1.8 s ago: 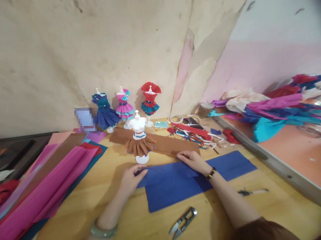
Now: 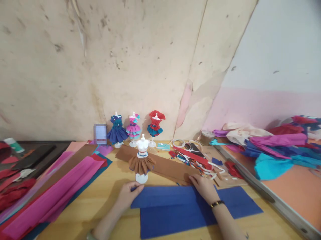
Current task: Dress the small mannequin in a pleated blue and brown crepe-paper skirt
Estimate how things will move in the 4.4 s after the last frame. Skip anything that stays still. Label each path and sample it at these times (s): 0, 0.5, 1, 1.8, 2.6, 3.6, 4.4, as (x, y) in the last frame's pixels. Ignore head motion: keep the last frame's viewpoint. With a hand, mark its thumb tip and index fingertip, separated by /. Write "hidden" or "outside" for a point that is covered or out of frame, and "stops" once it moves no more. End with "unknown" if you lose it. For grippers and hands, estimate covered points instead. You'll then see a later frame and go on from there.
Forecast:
pen with black cap: (240, 234) (240, 234) (205, 183) (189, 160) hidden hidden hidden
left hand: (144, 186)/(143, 191) (146, 189)/(145, 190) (147, 190)/(147, 191) (147, 190)/(147, 193) (147, 191)/(146, 193) (148, 191)/(147, 194) (148, 191)/(149, 198)
right hand: (189, 176)/(191, 181) (204, 164)/(199, 168) unknown

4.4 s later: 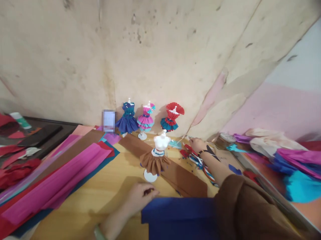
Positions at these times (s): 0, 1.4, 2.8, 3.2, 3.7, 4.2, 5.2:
roll of white double-sided tape: hidden (201, 198) (183, 196) (183, 195) (182, 196) (184, 198) (184, 198)
metal thread snips: outside outside (188, 227) (174, 210) (173, 209) (193, 209) (222, 199)
thin white strip of tape backing: hidden outside (178, 236) outside outside outside (156, 187)
left hand: (157, 191)/(157, 198) (175, 204)/(170, 206) (171, 204)/(171, 192) (171, 210)/(172, 194) (172, 216)/(175, 196) (172, 216)/(174, 197) (152, 181)/(153, 186)

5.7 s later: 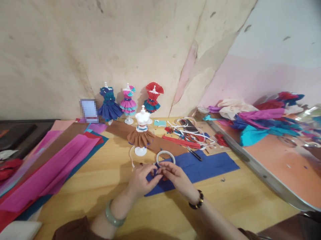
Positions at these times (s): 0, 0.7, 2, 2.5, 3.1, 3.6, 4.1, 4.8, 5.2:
small white mannequin with brown pleated skirt: (142, 133) (142, 133) (142, 133) (142, 133) (140, 134) (147, 142) (151, 151) stops
left hand: (157, 172)/(157, 170) (150, 159)/(150, 164) (156, 164)/(153, 168) (146, 156)/(144, 157) (143, 133)/(137, 119) (150, 135)/(148, 131) (156, 143)/(156, 142) (156, 145)/(156, 144) (157, 146)/(157, 145)
right hand: (161, 170)/(158, 166) (156, 168)/(156, 161) (157, 161)/(157, 166) (159, 160)/(157, 165) (164, 145)/(162, 148) (163, 139)/(162, 142) (164, 139)/(165, 145) (162, 139)/(165, 146) (162, 139)/(166, 147)

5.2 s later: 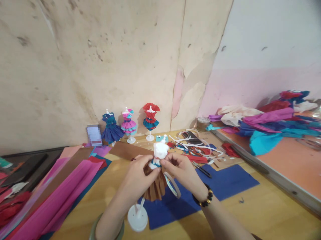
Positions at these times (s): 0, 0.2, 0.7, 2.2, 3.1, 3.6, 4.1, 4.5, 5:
small white mannequin with brown pleated skirt: (153, 175) (155, 175) (154, 178) (154, 182) (154, 187) (155, 184) (157, 177) (160, 169) (159, 164)
left hand: (157, 167)/(157, 165) (158, 167)/(158, 163) (159, 168)/(159, 163) (157, 162)/(154, 170) (158, 165)/(162, 171) (159, 166)/(161, 168) (154, 162)/(155, 164) (161, 165)/(163, 173) (160, 165)/(158, 156)
right hand: (160, 160)/(166, 167) (160, 160)/(167, 167) (159, 161)/(166, 167) (163, 167)/(166, 171) (162, 175)/(159, 166) (162, 176)/(160, 167) (162, 168)/(161, 162) (162, 161)/(161, 155) (160, 159)/(160, 154)

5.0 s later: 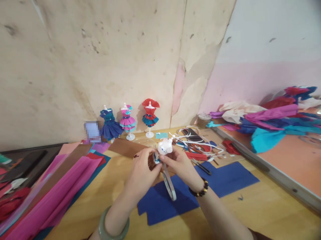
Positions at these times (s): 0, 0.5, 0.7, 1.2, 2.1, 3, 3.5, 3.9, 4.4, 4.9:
small white mannequin with brown pleated skirt: (157, 161) (144, 158) (144, 158) (142, 156) (148, 163) (152, 169) (152, 165) (151, 165) (154, 165) (152, 172)
roll of white double-sided tape: (170, 187) (166, 182) (165, 185) (161, 191) (164, 187) (165, 185) stops
left hand: (159, 163)/(157, 154) (145, 159)/(148, 151) (144, 160)/(148, 152) (143, 158)/(145, 150) (152, 162)/(152, 155) (154, 161)/(154, 156) (148, 154)/(148, 157) (144, 153)/(147, 146) (169, 178)/(176, 173) (157, 165)/(152, 156)
right hand: (159, 157)/(158, 151) (155, 165)/(153, 156) (154, 163)/(155, 164) (153, 163)/(154, 167) (156, 160)/(163, 166) (157, 160)/(162, 164) (158, 157)/(162, 161) (158, 156)/(158, 162) (160, 153)/(166, 166) (160, 152)/(161, 165)

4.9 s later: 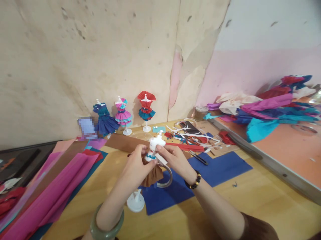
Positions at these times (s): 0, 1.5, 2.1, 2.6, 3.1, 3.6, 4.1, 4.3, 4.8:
small white mannequin with brown pleated skirt: (149, 165) (139, 170) (145, 174) (150, 166) (149, 159) (148, 157) (146, 159) (147, 163) (148, 165)
roll of white double-sided tape: (164, 176) (166, 178) (167, 173) (170, 175) (167, 174) (176, 188) (170, 184) (173, 182) (173, 180)
left hand: (154, 159)/(149, 150) (146, 161)/(142, 153) (153, 162)/(150, 156) (153, 157)/(153, 153) (152, 156)/(153, 154) (151, 154)/(152, 154) (150, 154)/(151, 152) (151, 154)/(151, 151) (154, 156)/(153, 153)
right hand: (157, 146)/(159, 159) (153, 163)/(155, 163) (158, 164)/(155, 160) (154, 163)/(160, 159) (156, 158)/(163, 159) (157, 158)/(160, 163) (157, 157)/(157, 162) (156, 153)/(160, 160) (157, 153)/(163, 160)

